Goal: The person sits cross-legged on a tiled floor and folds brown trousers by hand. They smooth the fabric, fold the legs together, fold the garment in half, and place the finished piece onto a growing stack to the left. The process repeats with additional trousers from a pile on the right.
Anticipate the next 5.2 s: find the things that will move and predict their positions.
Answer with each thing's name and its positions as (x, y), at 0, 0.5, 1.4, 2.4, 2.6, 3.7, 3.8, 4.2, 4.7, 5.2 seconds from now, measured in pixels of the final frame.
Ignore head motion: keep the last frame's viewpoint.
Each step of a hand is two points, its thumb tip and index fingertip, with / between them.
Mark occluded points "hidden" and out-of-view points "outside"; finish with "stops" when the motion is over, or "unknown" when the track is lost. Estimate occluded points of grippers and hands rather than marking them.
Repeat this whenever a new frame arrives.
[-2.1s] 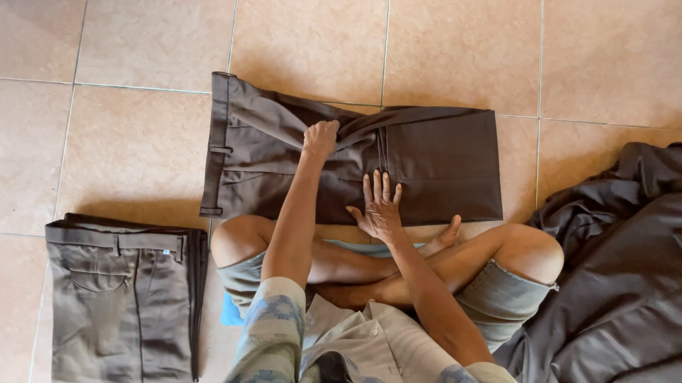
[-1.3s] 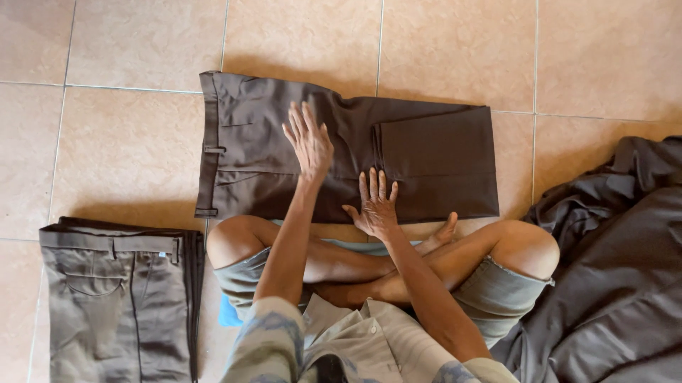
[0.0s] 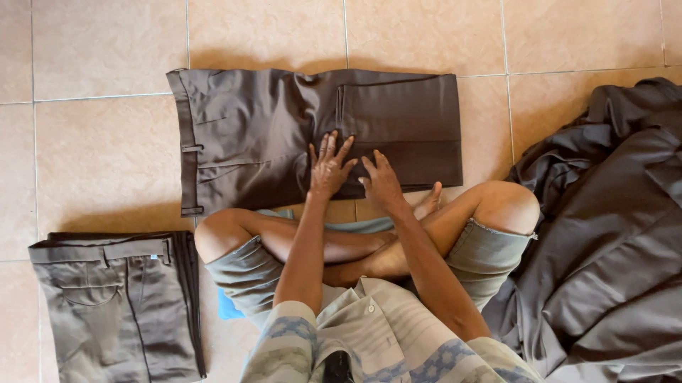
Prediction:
brown trousers: (320, 136) (321, 135) (322, 134) (277, 140) (303, 133) (309, 136) (309, 135) (316, 135) (321, 138) (338, 135)
left hand: (356, 162)/(353, 137) (346, 152)/(337, 150) (346, 157)/(336, 147) (331, 170)/(344, 164) (371, 174)/(380, 177) (250, 163)/(241, 165) (251, 162)/(242, 165) (253, 163)/(248, 164) (267, 168)/(246, 175) (322, 164)/(320, 153)
right hand: (361, 180)/(362, 158) (397, 157)/(406, 147) (458, 128)/(466, 127) (353, 143)/(364, 145) (381, 134)/(391, 133) (365, 150)/(382, 148) (360, 154)/(380, 149) (387, 142)/(394, 145) (381, 158)/(384, 142) (371, 135)/(368, 148)

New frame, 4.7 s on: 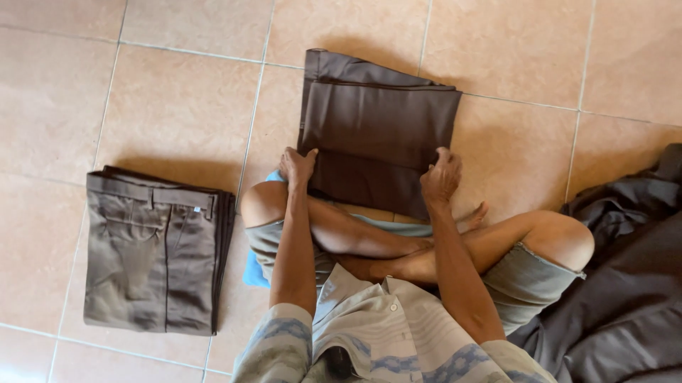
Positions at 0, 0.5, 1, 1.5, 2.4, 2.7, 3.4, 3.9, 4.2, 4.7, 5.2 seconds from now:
brown trousers: (377, 133) (400, 132) (406, 139) (416, 115) (384, 124) (382, 125) stops
left hand: (316, 150)/(294, 152) (379, 157)/(380, 147) (432, 236)/(431, 235) (414, 208)/(405, 205) (326, 159)/(307, 154) (325, 157)/(299, 152) (342, 167)/(310, 140) (328, 151)/(301, 143) (342, 152)/(312, 127) (351, 89)/(330, 69) (331, 117)/(311, 97)
right hand: (432, 165)/(440, 150) (435, 140)/(423, 153) (418, 149)/(431, 140) (439, 107)/(442, 90) (446, 156)/(461, 158) (442, 166)/(459, 166) (448, 167)/(460, 168) (443, 165)/(461, 163) (388, 166)/(414, 135) (373, 176)/(388, 147) (372, 178)/(386, 148)

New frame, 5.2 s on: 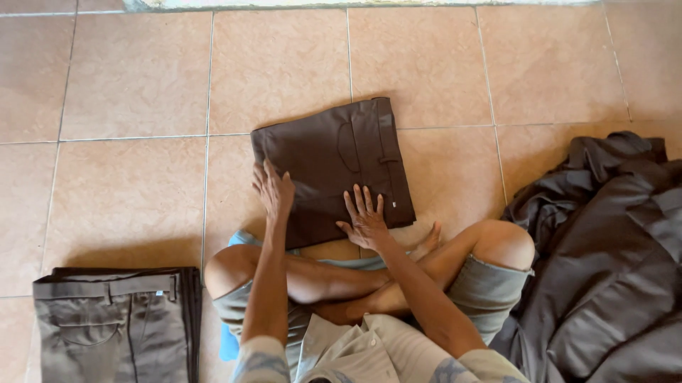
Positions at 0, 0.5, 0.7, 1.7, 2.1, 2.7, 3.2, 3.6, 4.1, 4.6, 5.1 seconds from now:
left hand: (288, 175)/(265, 161) (280, 207)/(271, 211) (281, 209)/(272, 212) (319, 206)/(277, 191) (314, 203)/(272, 190) (326, 217)/(287, 193) (318, 210)/(281, 191) (322, 210)/(288, 187) (319, 210)/(287, 188) (321, 210)/(289, 188) (285, 199)/(267, 196)
right hand: (338, 223)/(344, 193) (402, 187)/(413, 188) (405, 189)/(412, 189) (360, 205)/(380, 184) (388, 191)/(412, 180) (391, 196)/(408, 189) (391, 186)/(418, 184) (343, 206)/(355, 178) (388, 190)/(411, 180) (373, 193)/(386, 175) (393, 187)/(410, 182)

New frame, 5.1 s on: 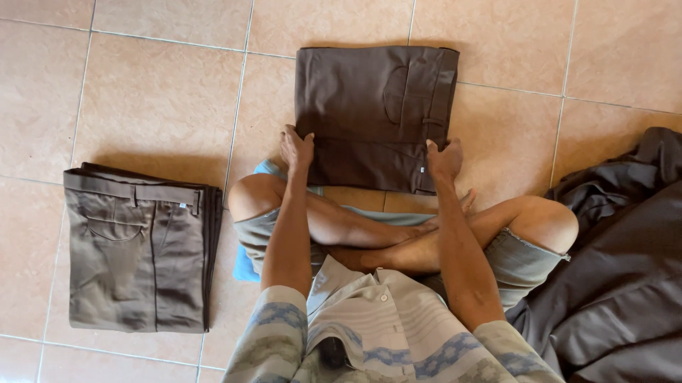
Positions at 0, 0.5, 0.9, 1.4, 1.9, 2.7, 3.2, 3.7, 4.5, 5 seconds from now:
brown trousers: (374, 119) (376, 118) (378, 116) (364, 114) (176, 159) (128, 257) (136, 251) stops
left hand: (312, 135)/(294, 128) (317, 132)/(296, 128) (316, 132)/(299, 124) (294, 126)/(280, 113) (89, 233)/(61, 226) (140, 322)/(121, 342) (144, 306)/(101, 345) (255, 176)/(200, 160) outside (638, 340)/(677, 313)
right hand: (427, 142)/(446, 141) (428, 136)/(451, 141) (427, 131)/(453, 134) (414, 103)/(436, 95) (211, 108)/(211, 98) (178, 214)/(158, 206) (178, 212)/(160, 184) (360, 156)/(380, 118) outside outside

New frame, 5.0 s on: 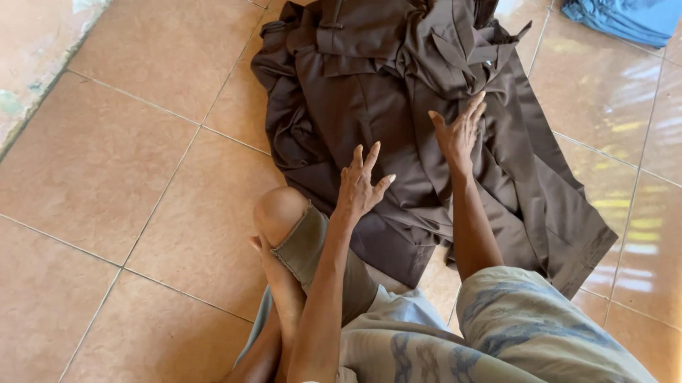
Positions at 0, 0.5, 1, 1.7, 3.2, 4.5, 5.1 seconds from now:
brown trousers: (485, 117) (461, 128) (447, 161) (194, 185) (156, 321) (141, 380) (164, 346)
left hand: (393, 176)/(377, 142) (359, 162)/(343, 153) (358, 182)/(351, 171) (155, 240)/(125, 231) (169, 355)/(172, 342) outside (137, 347)/(127, 364)
right hand: (427, 114)/(483, 93) (389, 154)/(387, 149) (348, 231)/(349, 214) (224, 185)/(225, 161) (203, 373)/(191, 358) outside/(202, 379) (229, 324)/(221, 300)

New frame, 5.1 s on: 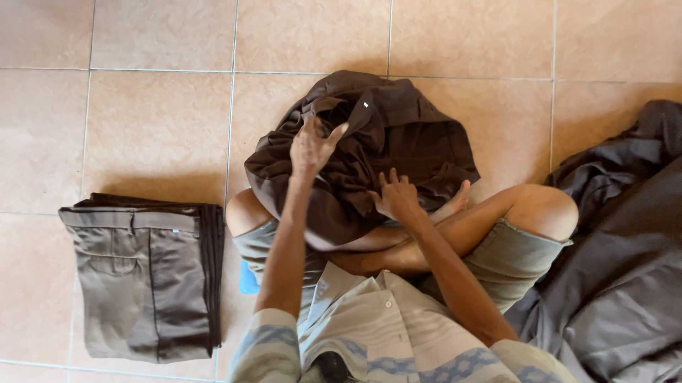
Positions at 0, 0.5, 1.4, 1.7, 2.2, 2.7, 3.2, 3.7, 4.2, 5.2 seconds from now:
brown trousers: (360, 154) (363, 154) (359, 160) (360, 159) (368, 159) (365, 159) (360, 162) (358, 160) (356, 149) (327, 138)
left hand: (347, 130)/(322, 126) (384, 181)/(383, 174) (335, 152)/(336, 155) (322, 147)/(339, 142) (390, 180)/(368, 138) (403, 188)/(401, 155) (265, 127)/(273, 130) (261, 140)/(271, 142) (413, 131)/(417, 117) (272, 107)/(263, 107)
right hand: (369, 193)/(382, 174) (432, 145)/(427, 143) (383, 179)/(394, 169) (374, 189)/(379, 187) (406, 175)/(406, 161) (405, 179)/(402, 171) (428, 174)/(454, 148) (418, 163)/(438, 137) (418, 169)/(422, 162) (314, 218)/(322, 173)

